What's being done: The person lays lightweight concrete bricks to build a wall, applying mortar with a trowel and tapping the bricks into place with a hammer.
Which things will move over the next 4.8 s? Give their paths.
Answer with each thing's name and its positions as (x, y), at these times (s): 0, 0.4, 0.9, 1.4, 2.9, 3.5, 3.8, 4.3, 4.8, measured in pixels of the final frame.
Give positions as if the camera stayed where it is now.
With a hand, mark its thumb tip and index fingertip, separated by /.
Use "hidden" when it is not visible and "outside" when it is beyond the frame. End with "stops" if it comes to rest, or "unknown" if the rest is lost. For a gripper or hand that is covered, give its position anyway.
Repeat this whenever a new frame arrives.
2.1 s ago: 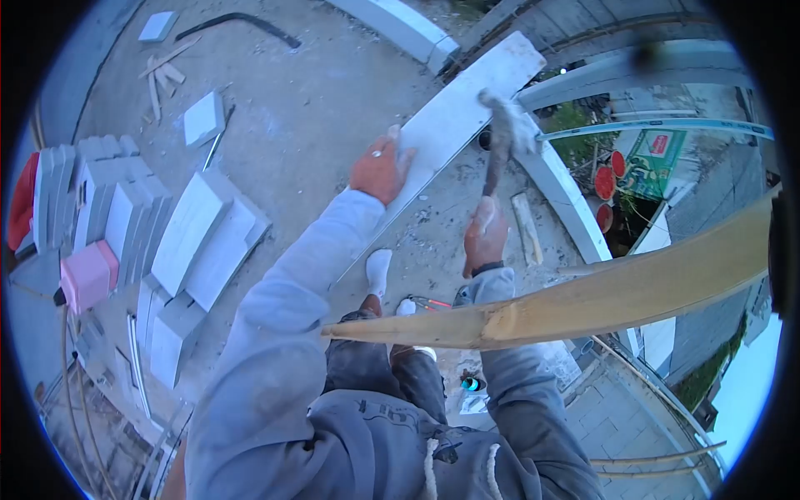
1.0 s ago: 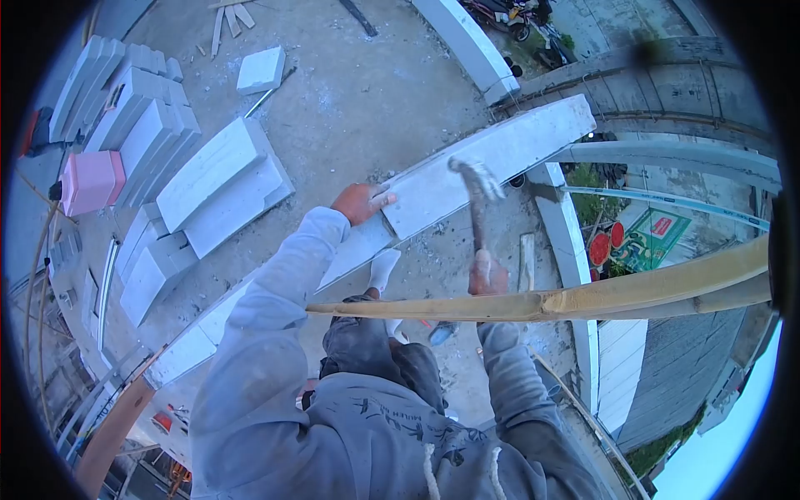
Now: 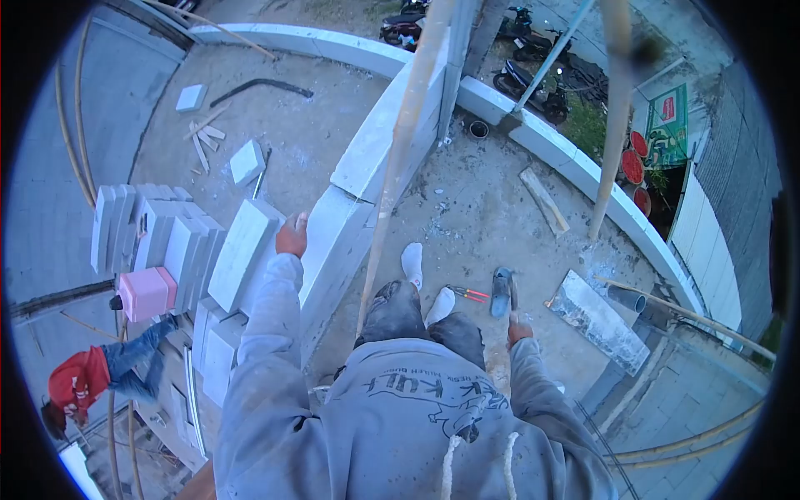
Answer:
claw hammer: (514, 300) (505, 345) (482, 334) (499, 311) hidden hidden hidden hidden hidden
left hand: (306, 214)/(300, 215) (319, 267)/(307, 260) (340, 278)/(322, 271) (352, 332)/(342, 335) (371, 467)/(376, 466) (343, 452)/(355, 454) (330, 448)/(337, 444) (324, 467)/(334, 467) (296, 473)/(302, 469)
right hand: (511, 313)/(510, 331) (496, 355)/(497, 361) (476, 352)/(478, 356) (495, 327)/(496, 326) (401, 367)/(397, 360) (379, 359)/(379, 356) (374, 354)/(382, 356) (302, 415)/(306, 412) (243, 464)/(248, 461)

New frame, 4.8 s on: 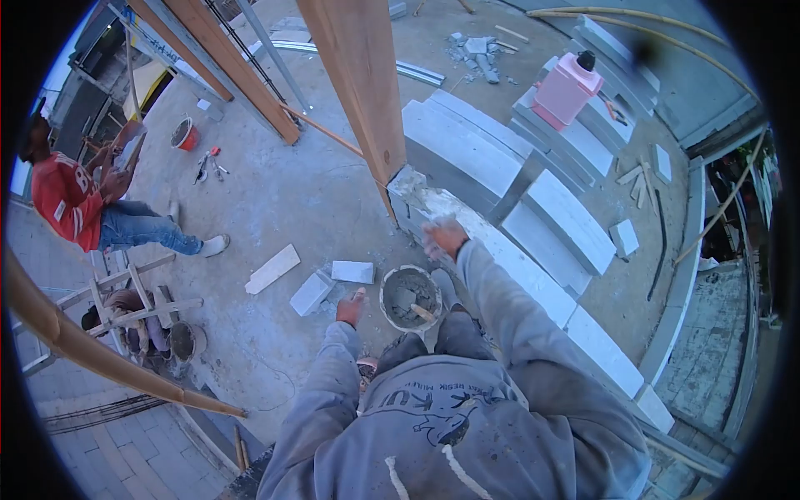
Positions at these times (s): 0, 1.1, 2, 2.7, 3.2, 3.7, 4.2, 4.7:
thin white guide string: hidden hidden (468, 234) (406, 161) (386, 143) (366, 135) (377, 140) (369, 135)
left hand: (361, 291)/(363, 297) (352, 174)/(354, 180) (344, 164)/(344, 170) (322, 97)/(325, 95) (335, 123)/(339, 125) (384, 163)/(394, 169) (302, 147)/(309, 152) (332, 88)/(328, 81)
right hand: (423, 227)/(424, 235) (379, 95)/(377, 102) (373, 72)/(371, 74) (420, 77)/(420, 82) (442, 124)/(434, 134) (396, 209)/(396, 192) (420, 162)/(421, 160) (383, 60)/(381, 70)

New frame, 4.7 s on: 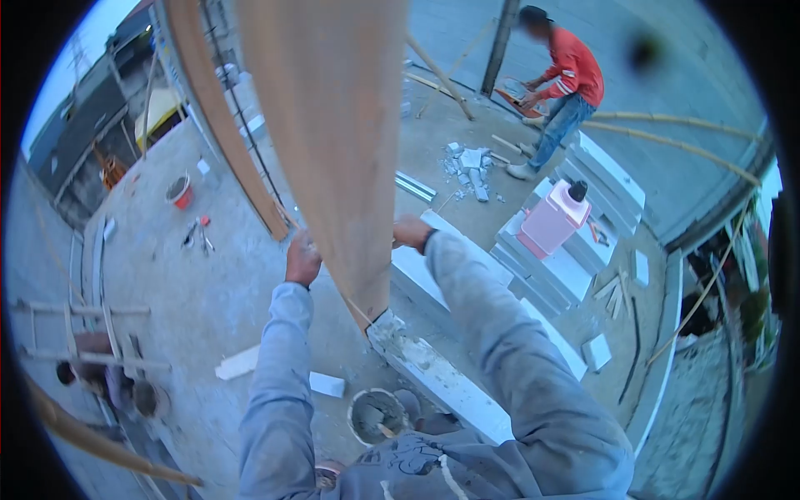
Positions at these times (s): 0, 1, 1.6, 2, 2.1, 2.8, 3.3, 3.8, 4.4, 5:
wooden-handled trowel: (381, 427) (381, 427) (381, 427) (381, 427) (381, 427) (386, 407) (381, 429) (381, 440) (368, 434) (375, 431)
thin white guide string: (356, 307) (371, 305) (500, 440) stops
left hand: (325, 243)/(322, 231) (292, 359)/(295, 359) (295, 482)/(298, 482) (339, 483)/(341, 484) (359, 484)/(360, 488) (364, 489)/(363, 492) (366, 489)/(363, 494) (371, 490)/(367, 493) (368, 487)/(364, 492) (368, 484)/(362, 487)
right hand: (380, 227)/(376, 233) (394, 283)/(398, 280) (335, 385)/(343, 376) (393, 453)/(399, 448) (394, 447)/(401, 440) (390, 416)/(399, 412) (385, 440)/(392, 436) (385, 463)/(387, 450) (382, 453)/(382, 448) (390, 449)/(395, 448)

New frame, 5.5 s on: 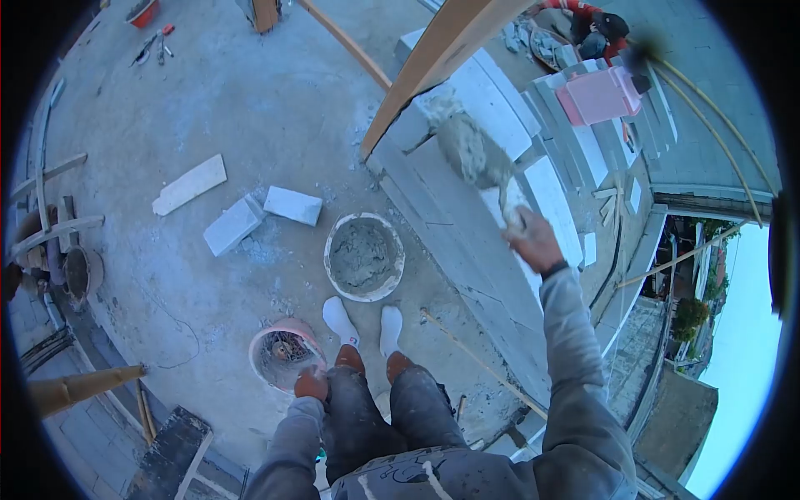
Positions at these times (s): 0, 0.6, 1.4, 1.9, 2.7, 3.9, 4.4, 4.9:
wooden-handled trowel: (485, 169) (478, 140) (521, 252) (539, 311) (477, 192) (439, 123) (494, 208) (545, 277)
left hand: (324, 372)/(312, 370) (361, 359)/(351, 356) (373, 355)/(356, 349) (416, 358)/(395, 347) (251, 230)/(242, 227) (266, 235)/(256, 230) (295, 233)/(285, 226) (313, 246)/(302, 236)
right hand: (506, 232)/(508, 223) (498, 194)/(504, 178) (517, 294)/(524, 282) (527, 352)/(533, 339) (456, 247)/(468, 239) (410, 127)/(399, 144) (469, 212)/(461, 220) (523, 285)/(509, 292)

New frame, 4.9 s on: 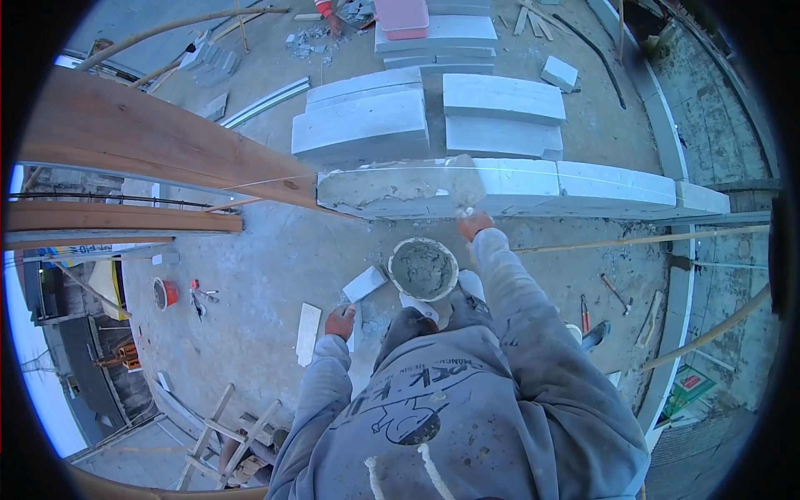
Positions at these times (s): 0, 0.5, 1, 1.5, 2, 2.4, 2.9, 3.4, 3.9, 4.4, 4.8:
wooden-handled trowel: (465, 190) (506, 195) (511, 229) (352, 241) (407, 226) (472, 224) (517, 194) (528, 202) (506, 235) (533, 191) (435, 203)
left hand: (352, 308)/(348, 308) (352, 326)/(352, 327) (342, 291)/(341, 292) (319, 344)/(319, 345) (348, 314)/(345, 315) (375, 304)/(370, 304) (398, 304)/(391, 305) (382, 311)/(377, 312) (363, 315)/(360, 315) stops
right hand: (456, 212)/(466, 218) (497, 208)/(495, 224) (498, 253)/(506, 264) (362, 262)/(372, 270) (425, 246)/(435, 255) (491, 246)/(499, 254) (525, 238)/(531, 230) (520, 234)/(529, 231) (495, 264)/(506, 261) (526, 210)/(529, 218) (436, 244)/(442, 238)

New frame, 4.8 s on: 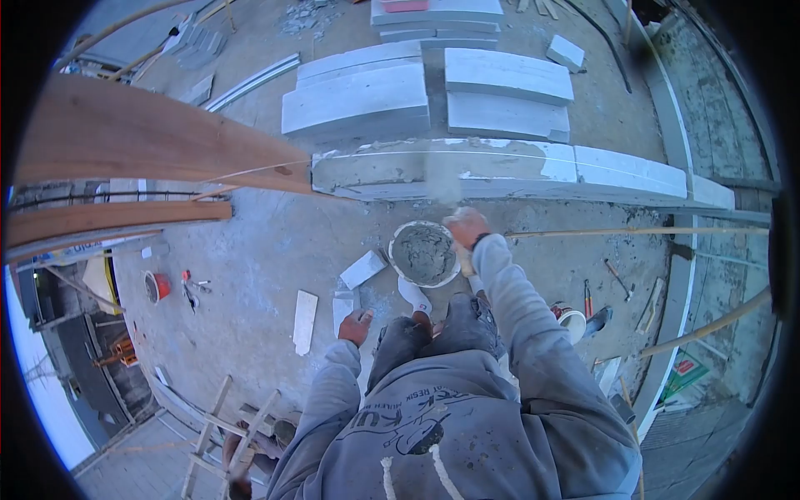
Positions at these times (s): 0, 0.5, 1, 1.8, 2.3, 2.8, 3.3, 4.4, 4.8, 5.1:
wooden-handled trowel: (446, 187) (344, 190) (448, 176) (558, 193) (458, 244) (454, 215) (487, 197) (452, 156) (354, 159) (382, 192)
left hand: (369, 314)/(366, 313) (349, 318)/(349, 320) (360, 292)/(354, 290) (377, 294)/(370, 291) (358, 325)/(357, 325) (355, 320)/(353, 319) (398, 294)/(392, 295) (359, 310)/(357, 311) (364, 327)/(362, 328) (359, 327)/(358, 328)
right hand: (448, 234)/(453, 226) (355, 215)/(365, 213) (456, 202)/(461, 200) (560, 225)/(567, 218) (471, 273)/(472, 275) (477, 238)/(479, 240) (515, 242)/(515, 224) (455, 170)/(448, 160) (366, 180)/(378, 188) (394, 213)/(402, 216)

